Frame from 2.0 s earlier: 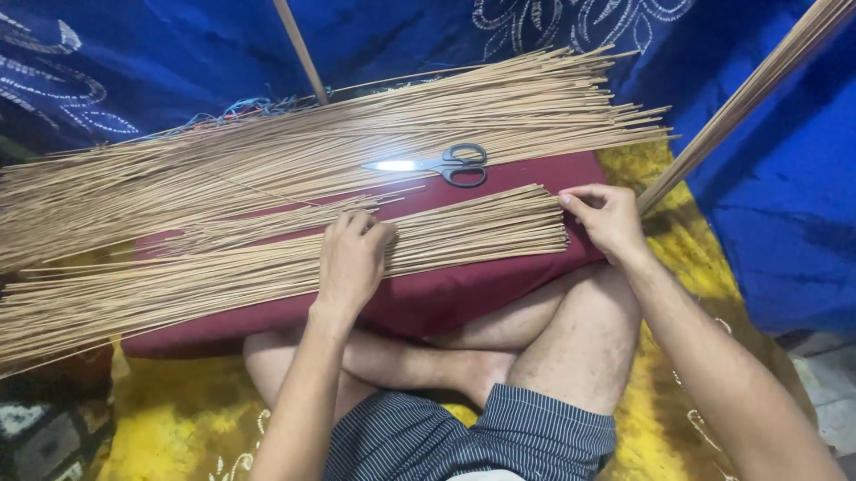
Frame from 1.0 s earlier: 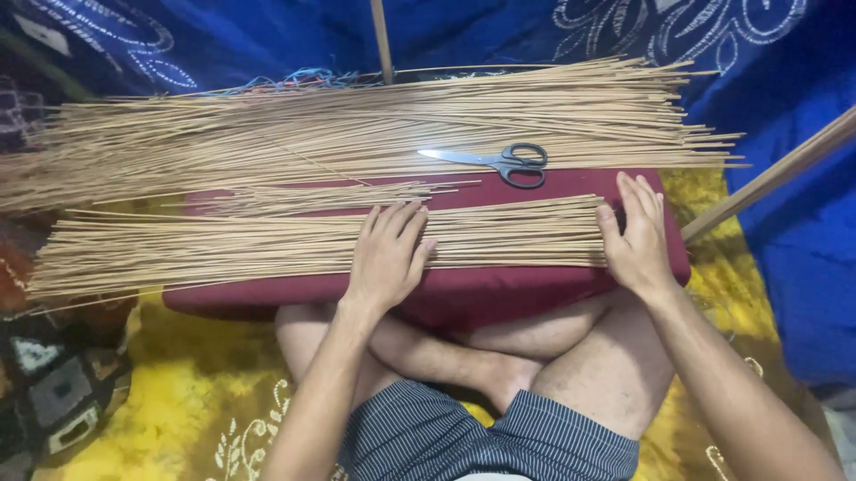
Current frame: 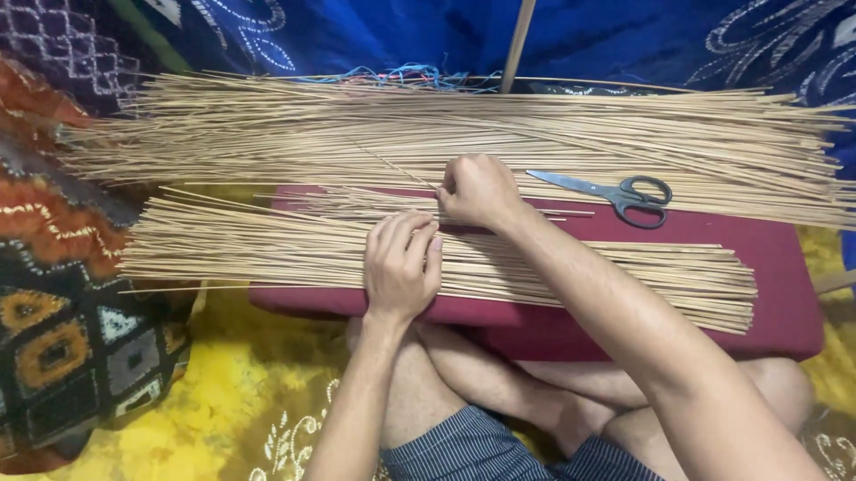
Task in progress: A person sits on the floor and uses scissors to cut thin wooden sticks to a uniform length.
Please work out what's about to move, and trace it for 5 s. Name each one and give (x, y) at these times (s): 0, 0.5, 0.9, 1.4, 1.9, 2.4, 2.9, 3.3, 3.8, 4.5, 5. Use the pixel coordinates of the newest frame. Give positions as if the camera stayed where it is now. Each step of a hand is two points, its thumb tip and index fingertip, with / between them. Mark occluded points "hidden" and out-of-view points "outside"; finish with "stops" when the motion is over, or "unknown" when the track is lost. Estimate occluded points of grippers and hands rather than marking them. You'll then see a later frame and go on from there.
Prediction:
short wooden stick offcut: (391, 163) (406, 166) (424, 201) hidden hidden hidden hidden hidden hidden hidden hidden
long thin wooden sticks: hidden hidden hidden hidden (489, 127) (479, 122) (487, 189) (486, 244) (452, 256) (450, 246) (449, 248)
left hand: (440, 236)/(437, 224) (438, 236)/(437, 229) (439, 237)/(439, 233) (467, 183)/(463, 184) (475, 196)/(475, 200) (469, 206)/(471, 207) (539, 222)/(541, 202) (533, 253)/(537, 248) (552, 273)/(562, 261) (603, 271)/(612, 268) (586, 276)/(599, 267)
right hand: (445, 193)/(451, 190) (453, 187)/(456, 187) (483, 217)/(492, 215) (555, 151)/(556, 147) (542, 134)/(548, 134) (550, 137)/(552, 133) (594, 188)/(598, 187) (623, 261)/(620, 254) (653, 286)/(651, 281) (744, 293)/(738, 283) (745, 290)/(743, 279)

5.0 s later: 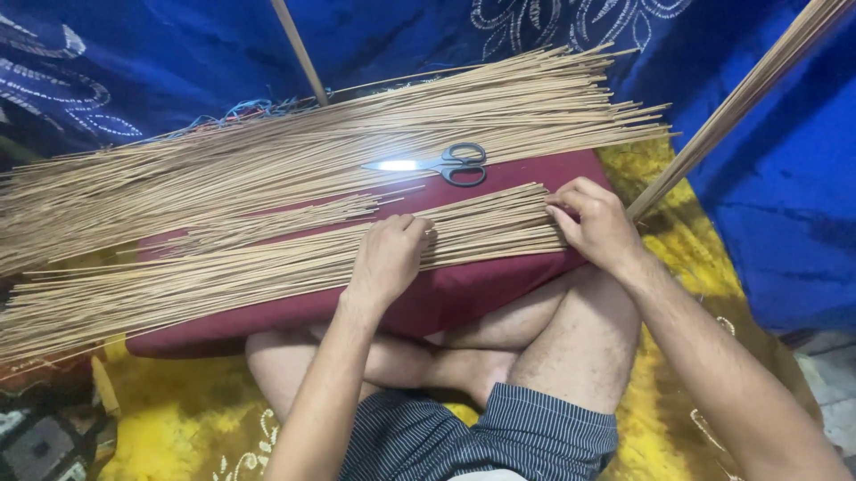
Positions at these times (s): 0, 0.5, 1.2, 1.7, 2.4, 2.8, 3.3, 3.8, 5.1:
long thin wooden sticks: (294, 251) (299, 250) (312, 247) (311, 246) (311, 251) (293, 268) (316, 280) (352, 278) (477, 269)
left hand: (424, 241)/(428, 230) (416, 242)/(425, 235) (448, 224)/(460, 224) (449, 223)/(456, 229) (444, 224)/(451, 229) (446, 229)/(457, 228) (433, 258)/(438, 251) (437, 268)/(441, 265) (390, 269)/(390, 261)
right hand: (554, 215)/(549, 207) (560, 208)/(553, 196) (583, 184)/(585, 167) (579, 186)/(582, 166) (576, 188)/(576, 174) (544, 195)/(538, 168) (509, 249)/(503, 250) (482, 275)/(476, 271) (484, 277)/(477, 272)

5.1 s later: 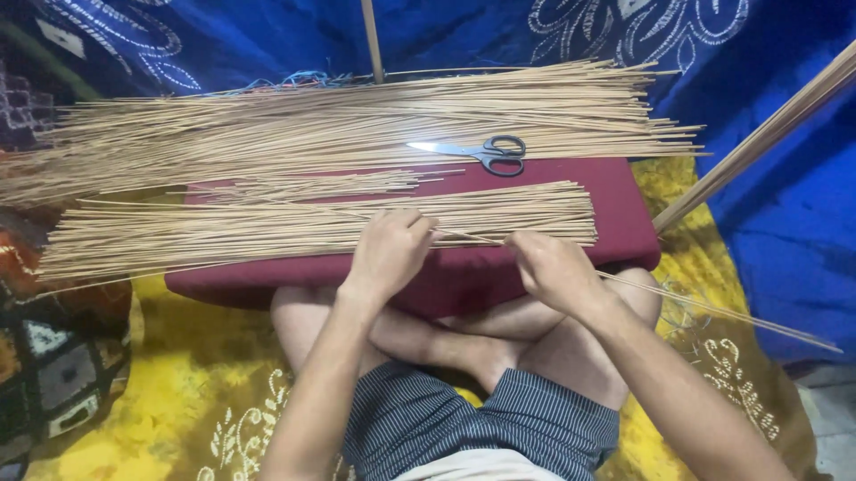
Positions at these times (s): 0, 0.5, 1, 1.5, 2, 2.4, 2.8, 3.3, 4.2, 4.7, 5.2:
black-handled scissors: (479, 152) (479, 152) (479, 152) (479, 152) (479, 152) (486, 152) (496, 146) (473, 143) (434, 165) stops
long thin wooden sticks: (515, 247) (531, 260) (523, 257) (507, 242) (489, 253) (467, 250) (463, 246) (467, 252) stops
left hand: (431, 235)/(433, 227) (447, 240)/(452, 239) (434, 229)/(442, 229) (426, 226)/(428, 223) (421, 197)/(434, 180) (407, 201)/(418, 185) (402, 196)/(413, 180) (398, 195)/(408, 181) (404, 196)/(416, 180) (408, 197)/(419, 178) (411, 199)/(422, 181)
right hand: (520, 256)/(513, 251) (500, 259)/(486, 250) (485, 249)/(467, 236) (490, 229)/(472, 230) (472, 228)/(460, 233) (515, 163)/(513, 149) (523, 160)/(524, 146) (479, 176)/(507, 152) (451, 182)/(478, 163) (453, 166)/(465, 157) (449, 177)/(470, 156)

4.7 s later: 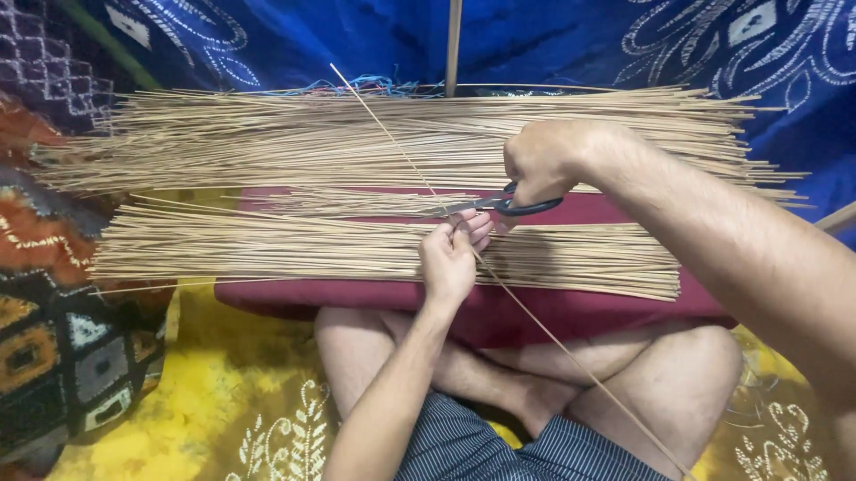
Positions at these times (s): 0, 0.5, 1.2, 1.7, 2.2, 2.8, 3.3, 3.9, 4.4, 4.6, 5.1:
black-handled scissors: (492, 203) (494, 205) (517, 168) (528, 172) (525, 183) stops
long thin wooden sticks: (515, 298) (515, 300) (560, 351) (566, 358) (608, 288) (697, 300) (614, 270) (492, 251) (449, 253) (419, 247) (415, 239)
left hand: (460, 228)/(474, 209) (463, 231)/(477, 213) (463, 227)/(476, 209) (444, 224)/(456, 207) (346, 198)/(353, 176) (509, 266)/(512, 252) (440, 253)/(440, 252) (449, 251)/(452, 249) (511, 260)/(508, 258) (486, 251)/(487, 249) (492, 246)/(489, 248)
right hand: (526, 212)/(537, 199) (515, 220)/(541, 197) (541, 189)/(553, 169) (547, 183)/(555, 173) (548, 265)/(551, 288) (528, 268)/(519, 272) (602, 274)/(587, 269) (614, 264)/(601, 253) (604, 268)/(592, 261) (642, 257)/(635, 249) (671, 257)/(669, 245)

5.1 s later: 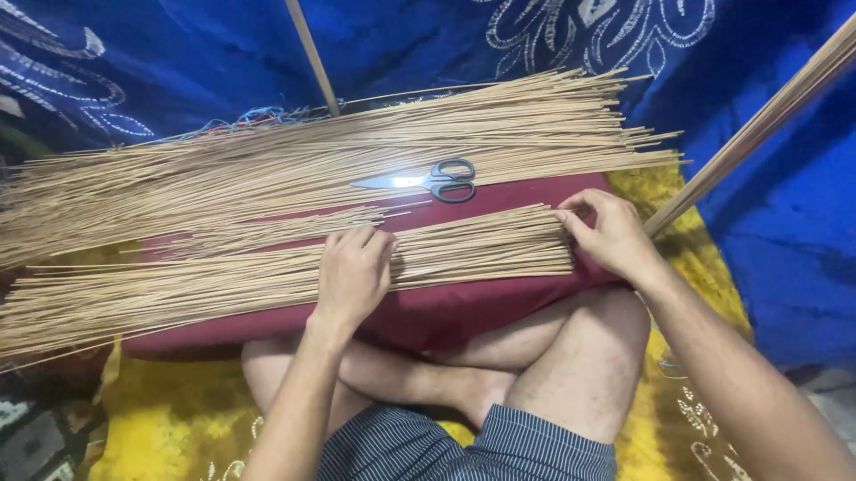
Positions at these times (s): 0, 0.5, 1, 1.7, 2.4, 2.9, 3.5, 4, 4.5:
long thin wooden sticks: hidden hidden hidden hidden (328, 137) (348, 144) (360, 240) (327, 274) (298, 279)
left hand: (395, 243)/(394, 246) (394, 237)/(393, 240) (398, 242)/(399, 238) (371, 244)/(373, 236) (346, 154)/(343, 153) (360, 153)/(359, 155) (364, 243)/(370, 242) (407, 262)/(415, 261) (414, 262)/(426, 262)
right hand: (566, 222)/(563, 212) (566, 224)/(563, 214) (572, 220)/(563, 211) (495, 212)/(498, 189) (428, 169)/(429, 160) (420, 162)/(408, 135) (470, 230)/(466, 225) (456, 262)/(453, 255) (486, 261)/(482, 255)

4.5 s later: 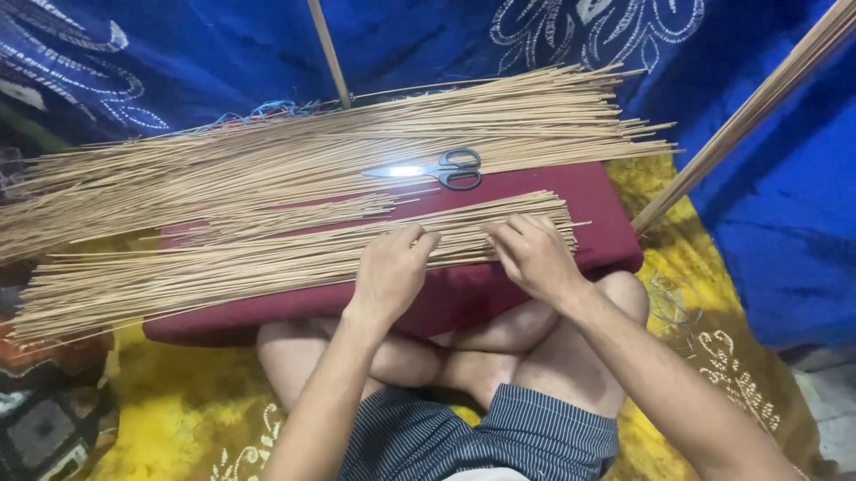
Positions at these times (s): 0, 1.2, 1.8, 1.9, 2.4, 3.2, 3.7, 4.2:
long thin wooden sticks: (314, 258) (332, 254) (312, 290) (315, 318) (349, 399) (350, 397) (337, 398) (349, 370)
left hand: (424, 242)/(435, 242) (437, 244)/(443, 234) (422, 270)/(438, 259) (424, 299)/(442, 283) (446, 364)/(457, 355) (447, 355)/(450, 361) (440, 354)/(440, 373) (470, 353)/(460, 360)
right hand: (491, 242)/(487, 237) (573, 211)/(575, 204) (595, 237)/(598, 220) (593, 259)/(598, 242) (571, 308)/(578, 290) (563, 309)/(573, 289) (564, 312)/(570, 297) (490, 356)/(487, 352)

